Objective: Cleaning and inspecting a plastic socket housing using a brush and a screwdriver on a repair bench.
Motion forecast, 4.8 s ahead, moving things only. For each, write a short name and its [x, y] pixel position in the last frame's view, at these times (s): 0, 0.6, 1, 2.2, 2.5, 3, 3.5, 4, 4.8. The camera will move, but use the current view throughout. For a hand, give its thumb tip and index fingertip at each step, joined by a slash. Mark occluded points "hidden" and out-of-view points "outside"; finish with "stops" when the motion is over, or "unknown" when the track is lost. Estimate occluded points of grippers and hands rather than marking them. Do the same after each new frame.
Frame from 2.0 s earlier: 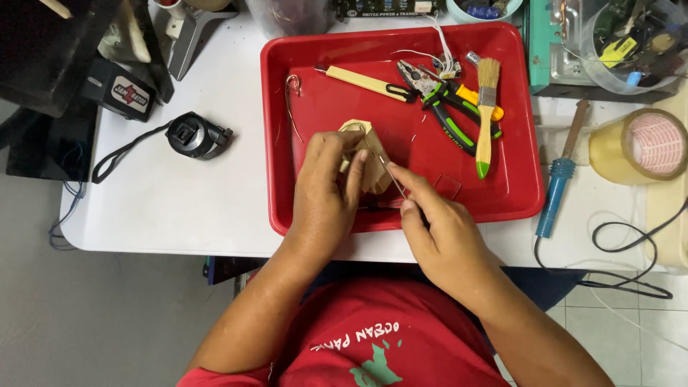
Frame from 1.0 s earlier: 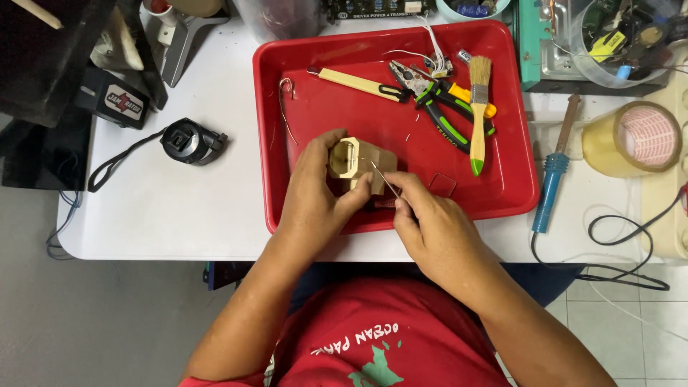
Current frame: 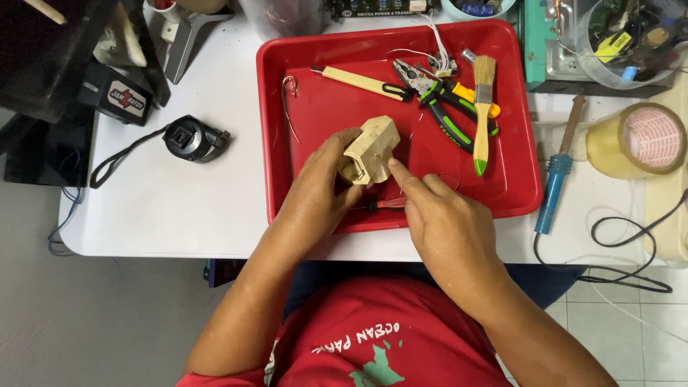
cream plastic socket adapter housing: [370, 149] [370, 150] [371, 148] [367, 144] [368, 144] [365, 142] [360, 136] [359, 137] [363, 142]
large red-handled flat screwdriver: [387, 164] [384, 164] [381, 159] [384, 156] [389, 157] [390, 142] [386, 160] [381, 174] [381, 174]
left hand: [366, 187]/[363, 133] [364, 190]/[363, 133] [366, 190]/[363, 131] [382, 170]/[342, 143] [379, 176]/[347, 141] [381, 168]/[343, 147] [373, 160]/[335, 136] [355, 145]/[330, 108] [358, 151]/[346, 131]
right hand: [415, 195]/[389, 165] [409, 198]/[388, 163] [416, 183]/[387, 157] [409, 178]/[395, 151] [416, 176]/[394, 150] [408, 158]/[411, 145] [387, 174]/[381, 158] [383, 184]/[373, 169] [387, 182]/[373, 170]

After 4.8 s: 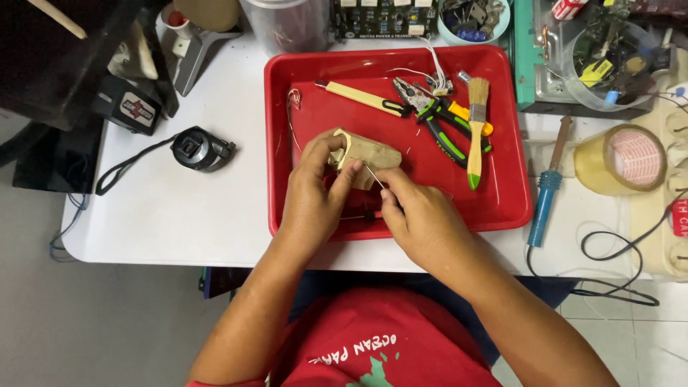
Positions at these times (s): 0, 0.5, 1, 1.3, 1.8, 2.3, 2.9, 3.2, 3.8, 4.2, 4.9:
large red-handled flat screwdriver: [382, 186] [374, 201] [406, 174] [405, 170] [397, 169] [394, 164] [391, 160] [390, 159] [391, 163] [390, 161] [458, 103]
left hand: [360, 164]/[349, 144] [344, 152]/[333, 133] [342, 154]/[339, 136] [359, 168]/[329, 150] [370, 201]/[340, 129] [381, 185]/[362, 141] [380, 189]/[359, 140] [383, 189]/[362, 140] [378, 188]/[358, 142] stops
right hand: [387, 194]/[374, 182] [382, 219]/[369, 200] [428, 201]/[407, 173] [428, 198]/[408, 169] [423, 196]/[402, 175] [419, 191]/[396, 168] [413, 185]/[393, 168] [412, 186]/[391, 163] [422, 184]/[398, 162] [425, 168]/[409, 170] [411, 135]/[408, 156]

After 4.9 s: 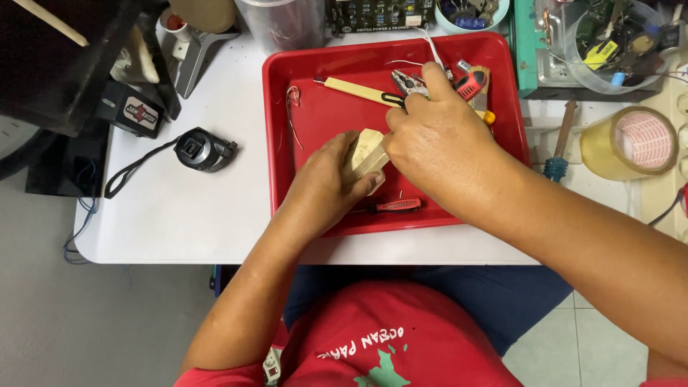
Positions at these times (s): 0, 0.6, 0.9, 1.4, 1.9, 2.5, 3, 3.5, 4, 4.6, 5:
large red-handled flat screwdriver: [460, 91] [421, 54] [417, 52] [382, 148] [404, 157] [394, 161] [397, 168] [395, 165] [395, 164] [397, 166] [392, 162]
left hand: [379, 177]/[358, 134] [380, 181]/[357, 135] [379, 182]/[357, 135] [372, 170]/[355, 132] [381, 172]/[360, 130] [382, 178]/[374, 139] [382, 174]/[369, 135] [384, 176]/[364, 129] [385, 179]/[362, 131] [384, 175]/[365, 128] [382, 176]/[355, 122]
right hand: [413, 127]/[411, 148] [409, 126]/[411, 143] [405, 124]/[410, 142] [419, 162]/[409, 160] [435, 179]/[427, 179] [422, 184]/[400, 163] [420, 189]/[404, 160] [424, 186]/[403, 164] [432, 188]/[403, 159] [429, 189]/[409, 169] [415, 180]/[397, 159]

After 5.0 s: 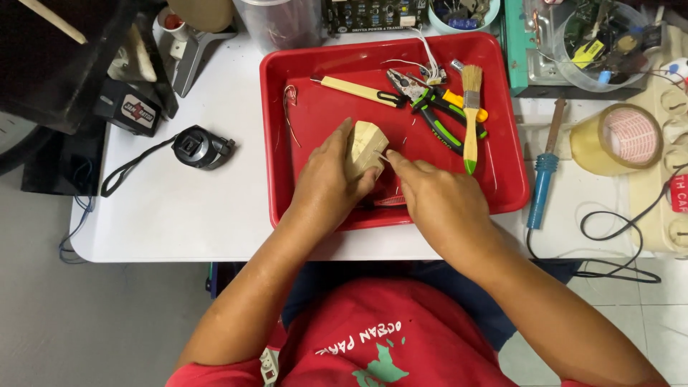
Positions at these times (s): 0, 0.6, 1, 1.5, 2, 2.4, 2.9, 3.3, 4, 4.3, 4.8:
cream plastic socket adapter housing: [365, 149] [367, 154] [366, 153] [367, 162] [357, 139] [361, 136] [362, 148] [355, 137] [354, 141] [357, 138] [374, 155]
large red-handled flat screwdriver: [386, 159] [386, 161] [391, 154] [465, 96] [389, 142] [389, 146] [390, 160] [392, 165] [402, 186] [428, 187] [433, 180]
left hand: [376, 174]/[350, 121] [380, 175]/[357, 126] [378, 179]/[358, 135] [370, 189]/[369, 143] [363, 152]/[324, 107] [383, 170]/[344, 110] [377, 180]/[362, 119] [373, 167]/[343, 112] [358, 160]/[347, 127] [366, 165]/[361, 135] [385, 181]/[359, 134]
right hand: [408, 177]/[391, 157] [407, 179]/[391, 156] [410, 159]/[400, 145] [411, 142]/[419, 157] [405, 133]/[427, 148] [411, 145]/[425, 154] [400, 157]/[427, 159] [409, 183]/[409, 181] [411, 192]/[382, 168] [420, 190]/[401, 157] [421, 156]/[397, 136]

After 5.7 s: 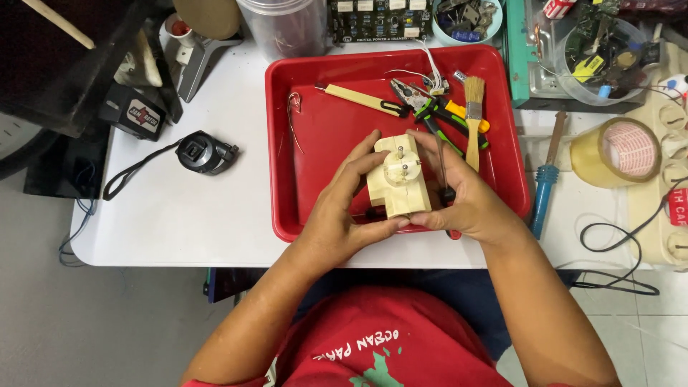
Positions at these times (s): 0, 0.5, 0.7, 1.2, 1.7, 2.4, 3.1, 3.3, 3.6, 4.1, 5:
cream plastic socket adapter housing: [400, 176] [394, 181] [392, 186] [387, 185] [388, 186] [358, 149] [363, 152] [360, 151] [356, 153] [352, 154] [361, 154]
large red-handled flat screwdriver: [447, 192] [443, 195] [441, 197] [437, 189] [436, 187] [435, 155] [389, 165] [383, 157] [383, 157] [383, 160] [398, 165]
left hand: [403, 225]/[387, 155] [395, 226]/[377, 140] [389, 230]/[376, 146] [397, 221]/[378, 151] [399, 220]/[377, 153] [338, 144]/[375, 146] [334, 144]/[385, 144] [337, 143]/[383, 145] [344, 150]/[372, 144] [355, 154]/[375, 144] [375, 154]/[367, 135]
right hand: [410, 219]/[407, 134] [408, 225]/[403, 137] [405, 231]/[401, 141] [401, 215]/[392, 148] [403, 214]/[389, 157] [435, 168]/[417, 155] [417, 191]/[394, 157] [413, 196]/[393, 155] [411, 198]/[388, 156] [407, 193]/[390, 158] [415, 181]/[403, 181]

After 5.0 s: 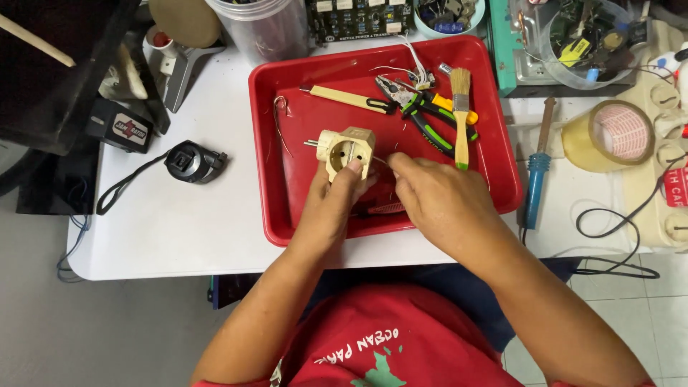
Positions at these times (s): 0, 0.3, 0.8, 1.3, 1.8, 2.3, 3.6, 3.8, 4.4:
cream plastic socket adapter housing: [347, 154] [350, 155] [349, 155] [346, 157] [351, 162] [352, 152] [352, 140] [357, 145] [363, 150]
large red-handled flat screwdriver: [385, 162] [388, 163] [387, 161] [379, 161] [381, 165] [383, 170] [393, 175] [390, 166] hidden
left hand: [359, 152]/[353, 134] [361, 160]/[360, 143] [351, 160]/[372, 155] [354, 150]/[364, 145] [356, 158]/[371, 165] [346, 141]/[367, 140] [349, 137]/[340, 115] [360, 144]/[348, 122] [367, 152]/[350, 129]
right hand: [402, 177]/[391, 178] [406, 169]/[403, 175] [406, 180]/[410, 177] [404, 175]/[381, 152] [407, 174]/[396, 170] [386, 181]/[383, 182] [397, 180]/[379, 181] [392, 174]/[383, 175] [398, 174]/[398, 156]

